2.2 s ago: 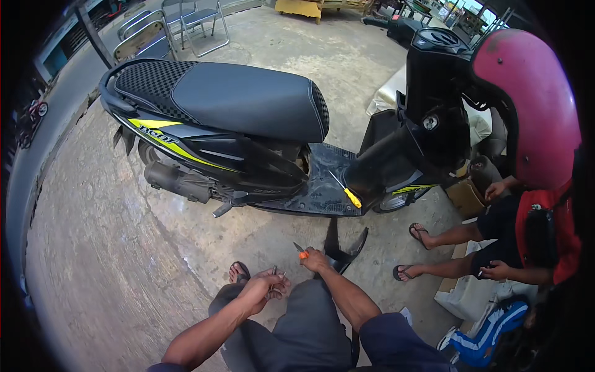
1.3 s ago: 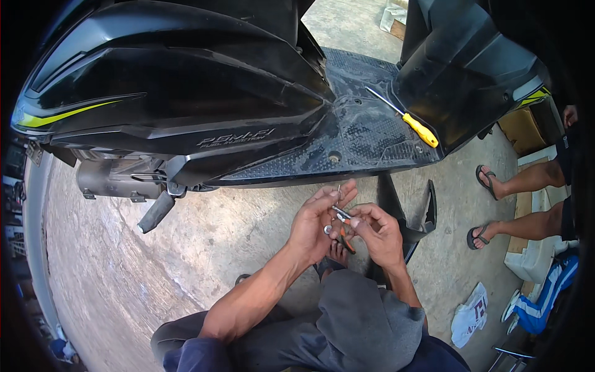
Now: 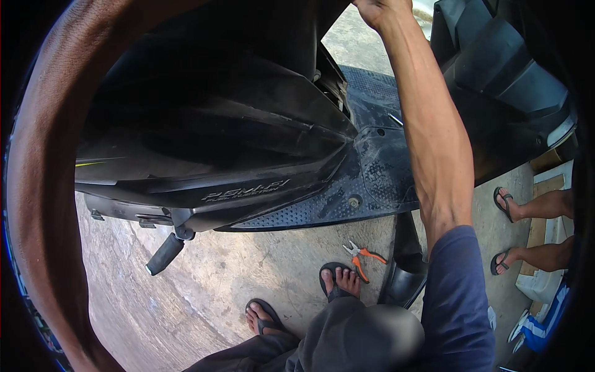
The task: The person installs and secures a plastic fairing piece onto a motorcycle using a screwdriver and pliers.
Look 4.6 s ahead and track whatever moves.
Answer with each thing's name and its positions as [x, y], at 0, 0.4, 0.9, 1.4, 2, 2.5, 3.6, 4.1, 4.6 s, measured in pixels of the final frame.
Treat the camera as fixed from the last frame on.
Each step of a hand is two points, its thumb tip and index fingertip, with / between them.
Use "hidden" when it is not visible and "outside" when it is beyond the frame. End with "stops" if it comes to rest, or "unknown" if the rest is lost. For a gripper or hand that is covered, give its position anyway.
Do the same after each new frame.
right hand: outside outside outside outside outside outside [328, 214]/[330, 194] [350, 10]/[344, 8] [336, 7]/outside

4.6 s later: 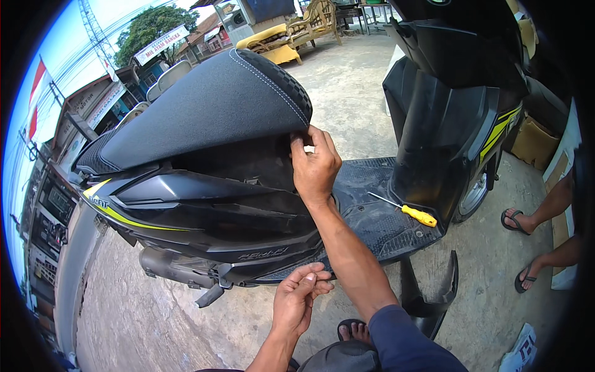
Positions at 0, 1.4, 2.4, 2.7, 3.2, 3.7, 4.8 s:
left hand: [312, 275]/[320, 266] [285, 261]/[285, 260] [286, 142]/[280, 138] [289, 137]/[283, 133] [288, 139]/[280, 136] [293, 136]/[284, 136] [283, 144]/[295, 115]
right hand: [297, 139]/[304, 128] [299, 172]/[312, 157] [298, 117]/[285, 115] [298, 114]/[285, 113] [294, 116]/[284, 116] [293, 119]/[285, 118] [290, 115]/[279, 115]

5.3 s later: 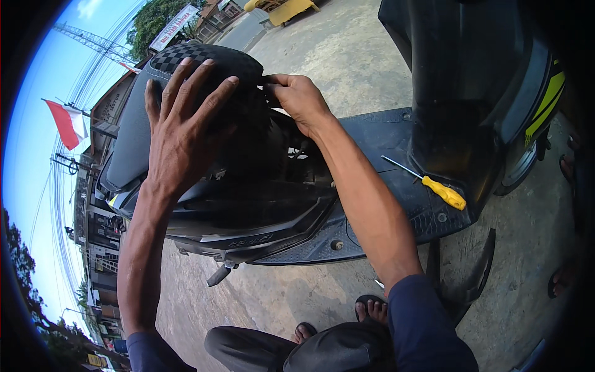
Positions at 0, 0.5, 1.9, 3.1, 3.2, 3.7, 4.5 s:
orange-handled pliers: [379, 284] hidden [360, 306] [221, 172] [219, 174] [234, 176] [235, 163]
black scooter seat: [172, 107] [187, 109] [176, 59] [169, 102] [169, 105] [172, 97] [172, 83]
left hand: [222, 129]/[234, 90] [255, 148]/[259, 138] [272, 79]/[269, 76] [288, 81]/[285, 85] [289, 82]/[284, 87] [285, 78]/[284, 81] [280, 82]/[277, 80]
right hand: [266, 87]/[258, 85] [275, 132]/[271, 125] [371, 323]/[372, 318] [230, 180]/[231, 163] [228, 178]/[231, 163] [245, 189]/[241, 165] [229, 188]/[227, 170]

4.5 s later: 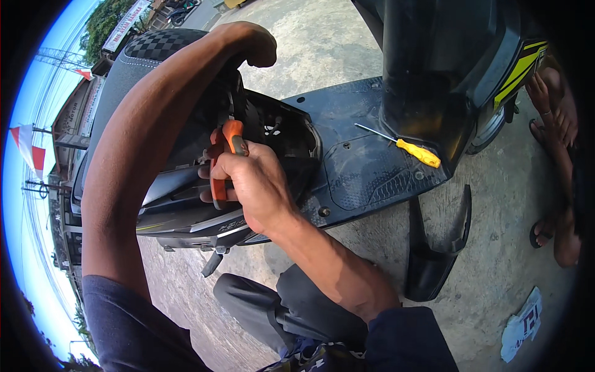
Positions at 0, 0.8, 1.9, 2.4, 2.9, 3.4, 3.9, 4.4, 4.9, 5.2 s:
orange-handled pliers: [226, 141] [204, 146] [379, 237] [379, 237] [379, 237] [379, 237] [379, 237] [379, 237] [359, 247] [354, 250]
black scooter seat: [135, 74] [132, 76] [151, 99] stops
thin metal pin: hidden hidden [291, 217] [260, 175] [228, 95] [227, 105] [227, 114] [331, 162] hidden hidden
left hand: [249, 59]/[245, 58] [260, 43]/[260, 39] [277, 215]/[273, 206] [251, 179]/[246, 173] [231, 133]/[217, 115] [232, 123]/[213, 105] [193, 53]/[215, 34] [328, 112]/[319, 103] [304, 235]/[320, 231] [311, 243]/[326, 234]
right hand: [215, 170]/[209, 152] [215, 165]/[208, 143] [300, 227]/[300, 208] [266, 181]/[267, 171] [239, 99]/[239, 98] [233, 96]/[233, 86] [236, 119]/[236, 114] [326, 180]/[330, 168] [362, 261]/[359, 242] [363, 256]/[369, 242]

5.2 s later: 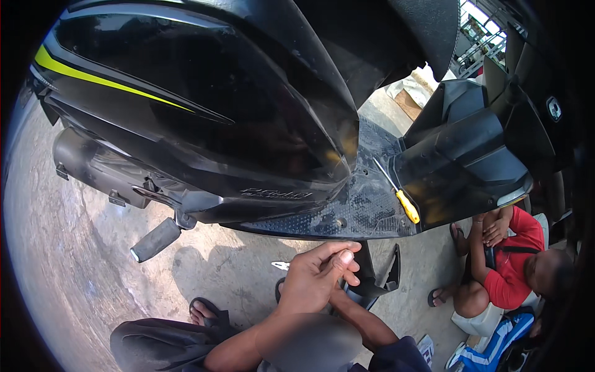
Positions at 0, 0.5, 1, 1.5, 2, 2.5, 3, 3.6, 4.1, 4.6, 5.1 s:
orange-handled pliers: [283, 267] [385, 269] [382, 246] [399, 212] [418, 235] stops
thin metal pin: hidden hidden hidden [400, 157] [425, 88] [417, 72] hidden hidden hidden hidden hidden
left hand: [350, 252]/[358, 247] [332, 228]/[343, 223] [384, 205]/[384, 196] [389, 157]/[387, 151] [395, 113]/[393, 105] [380, 123]/[387, 118] [403, 104]/[398, 97] [369, 115]/[373, 94] [375, 123]/[381, 105] [371, 124]/[380, 103] [363, 126]/[367, 98]
right hand: [302, 277]/[306, 264] [364, 307]/[365, 295] [371, 257]/[381, 255] [399, 171]/[401, 158] [428, 93]/[419, 89] [419, 78]/[414, 73] [396, 110]/[392, 106] [383, 76]/[372, 76] [388, 76]/[379, 75] [391, 71]/[379, 78] [386, 69]/[379, 72]

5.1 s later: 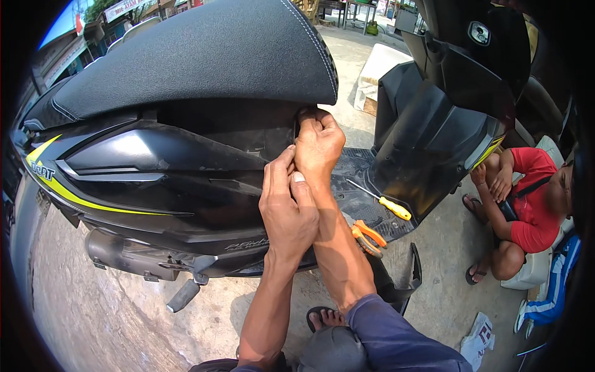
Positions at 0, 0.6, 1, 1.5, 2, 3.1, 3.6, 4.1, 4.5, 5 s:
orange-handled pliers: [364, 235] [359, 228] [366, 184] [365, 131] [360, 131] [350, 134] [340, 142] [347, 145] [352, 136] [351, 135]
left hand: [295, 175]/[292, 151] [317, 163]/[307, 142] [313, 141]/[294, 125] [315, 135]/[299, 117] [315, 134]/[305, 117] [311, 148]/[295, 133] [315, 139]/[303, 120] [315, 135]/[306, 118] [314, 132]/[300, 115] [317, 139]/[303, 119]
right hand: [306, 114]/[303, 118] [353, 237]/[366, 208] [347, 200]/[355, 184] [335, 148]/[340, 134] [332, 150]/[342, 142] [325, 153]/[339, 152] [319, 158]/[326, 150] [329, 162]/[339, 158] [332, 153]/[345, 151] [335, 152]/[351, 153]

